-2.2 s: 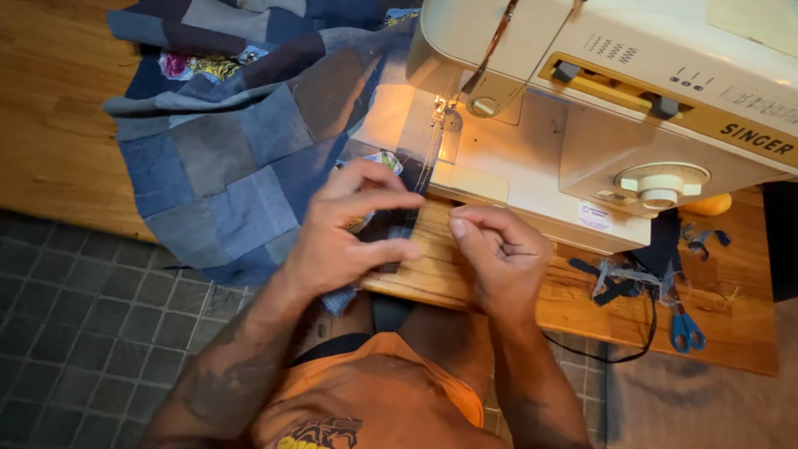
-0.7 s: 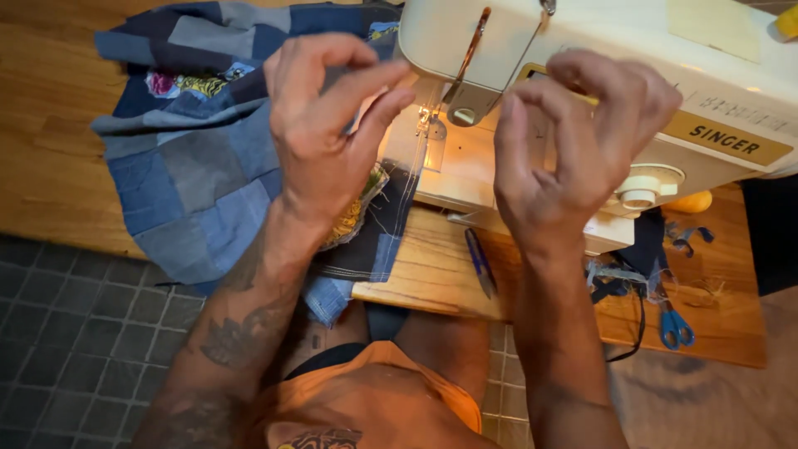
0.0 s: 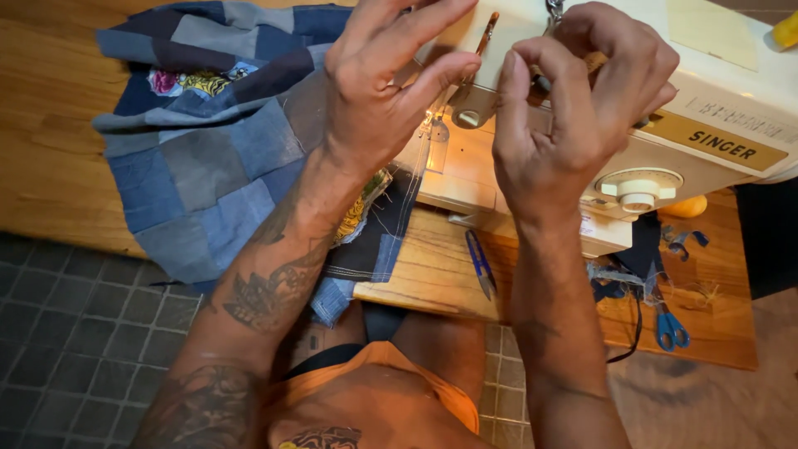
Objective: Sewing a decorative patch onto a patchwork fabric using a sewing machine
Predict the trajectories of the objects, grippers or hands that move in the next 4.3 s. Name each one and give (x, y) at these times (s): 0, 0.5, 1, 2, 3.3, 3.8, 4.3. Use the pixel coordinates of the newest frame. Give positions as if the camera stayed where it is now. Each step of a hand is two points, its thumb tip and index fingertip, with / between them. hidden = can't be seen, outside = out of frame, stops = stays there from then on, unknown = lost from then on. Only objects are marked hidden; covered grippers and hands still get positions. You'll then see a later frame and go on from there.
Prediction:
thin pale sewing thread: (501, 55) (491, 36) (424, 18) (334, 179) (343, 249) (371, 202) (385, 213)
left hand: (477, 50)/outside (487, 39)/(482, 14) (348, 4)/(370, 13) (224, 198)/(226, 199) (299, 309)/(303, 309) (317, 317)/(317, 323) (375, 217)/(367, 199)
right hand: (527, 40)/(523, 46) (504, 34)/(505, 36) (531, 158)/(529, 159) (444, 145)/(474, 149) (386, 197)/(386, 161) (380, 213)/(381, 198) (398, 220)/(400, 210)

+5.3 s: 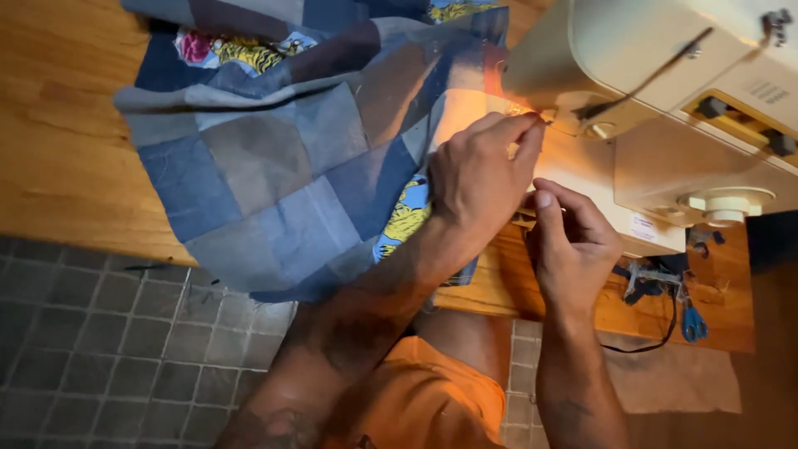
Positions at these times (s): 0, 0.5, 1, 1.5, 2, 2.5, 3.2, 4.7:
thin pale sewing thread: (539, 156) (538, 157) (553, 172) (580, 187) (511, 223) (452, 245) (523, 304) (541, 251)
left hand: (543, 127)/(537, 125) (537, 130)/(533, 135) (553, 144)/(555, 149) (587, 146)/(586, 151) (510, 243)/(512, 243) (336, 260)/(337, 259) (462, 337)/(461, 333) (535, 238)/(528, 234)
right hand: (548, 191)/(547, 179) (550, 184)/(549, 174) (547, 202)/(545, 194) (585, 239)/(580, 230) (545, 263)/(535, 234) (560, 239)/(555, 231) (574, 303)/(574, 290) (553, 256)/(547, 258)

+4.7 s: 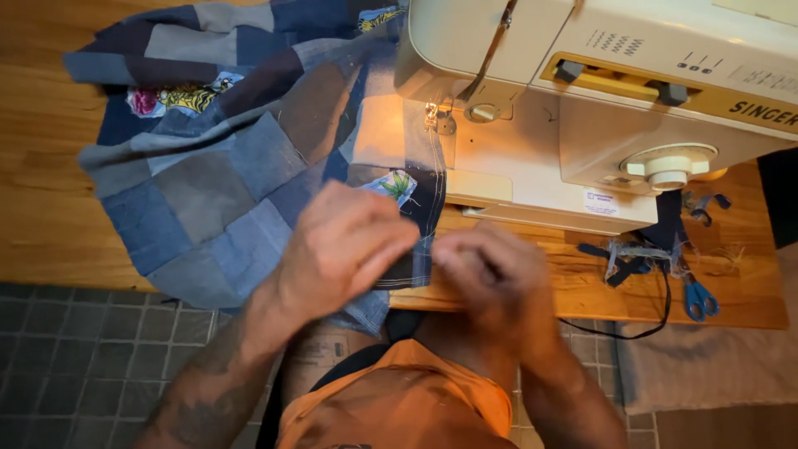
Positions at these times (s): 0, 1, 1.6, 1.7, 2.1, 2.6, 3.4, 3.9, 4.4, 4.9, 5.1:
thin pale sewing thread: (426, 242) (430, 123) (434, 123) (433, 123) (433, 122) (435, 122) (436, 122) (435, 124) (429, 126) stops
left hand: (410, 229)/(405, 227) (425, 116)/(421, 99) (428, 116)/(421, 102) (429, 119)/(420, 103) (430, 118)/(422, 103) (428, 119)/(422, 105) (427, 117)/(424, 103) (426, 119)/(428, 107) (421, 124)/(400, 124) (424, 135)/(424, 128) (417, 133)/(419, 130)
right hand: (444, 245)/(442, 247) (436, 130)/(449, 155) (439, 131)/(441, 139) (439, 131)/(441, 140) (437, 129)/(441, 145) (440, 130)/(442, 138) (447, 126)/(450, 133) (447, 133)/(447, 132) (437, 135)/(441, 137) stops

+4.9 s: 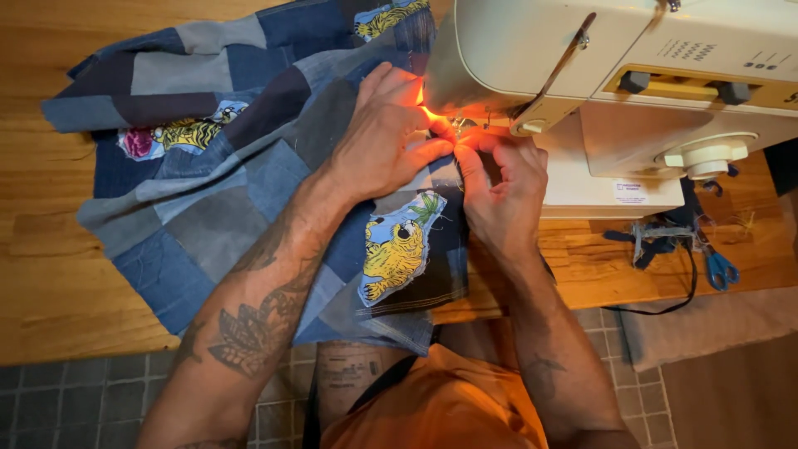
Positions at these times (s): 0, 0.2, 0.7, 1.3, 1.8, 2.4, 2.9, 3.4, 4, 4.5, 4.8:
thin pale sewing thread: (456, 142) (455, 142) (465, 141) (458, 146) (457, 142) (454, 133) (453, 133) (452, 131) (453, 130) (442, 123) (445, 125)
left hand: (451, 148)/(449, 140) (443, 147)/(444, 143) (431, 226)/(461, 234) (461, 158)/(452, 149) (450, 143)/(444, 144) (426, 124)/(421, 129) (424, 125)/(417, 133) (424, 123)/(415, 134) (425, 125)/(415, 134) (427, 125)/(413, 139) (439, 131)/(419, 134)
right hand: (464, 148)/(470, 151) (466, 149)/(468, 150) (469, 147)/(475, 150) (461, 150)/(472, 150) (458, 150)/(470, 148) (459, 138)/(472, 145) (456, 139)/(471, 153) (457, 139)/(473, 151) (461, 138)/(474, 146) (446, 133)/(473, 137) (467, 129)/(472, 117)

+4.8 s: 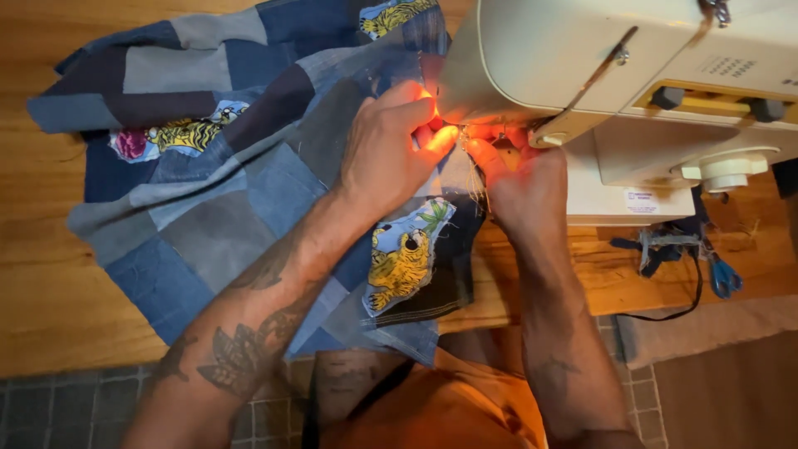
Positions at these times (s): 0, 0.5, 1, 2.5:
left hand: (450, 137)/(429, 140) (463, 129)/(463, 122) (460, 132)/(455, 125) (431, 143)/(427, 141)
right hand: (479, 135)/(484, 123) (472, 148)/(470, 129) (473, 148)/(472, 128) (615, 211)/(605, 192)

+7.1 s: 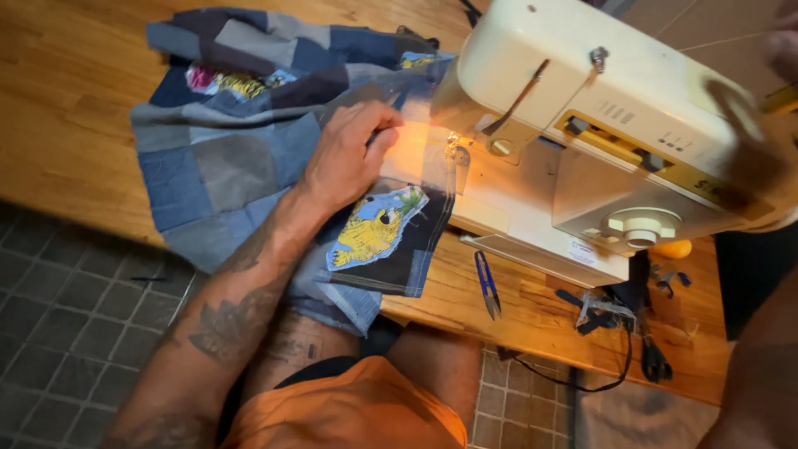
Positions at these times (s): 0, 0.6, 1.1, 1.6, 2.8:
thin pale sewing thread: (421, 131) (421, 144) (388, 134) (451, 142) (443, 143)
left hand: (395, 132)/(400, 125) (380, 140)/(383, 129) (339, 128)/(338, 118) (439, 156)/(423, 160) (423, 168)/(416, 164)

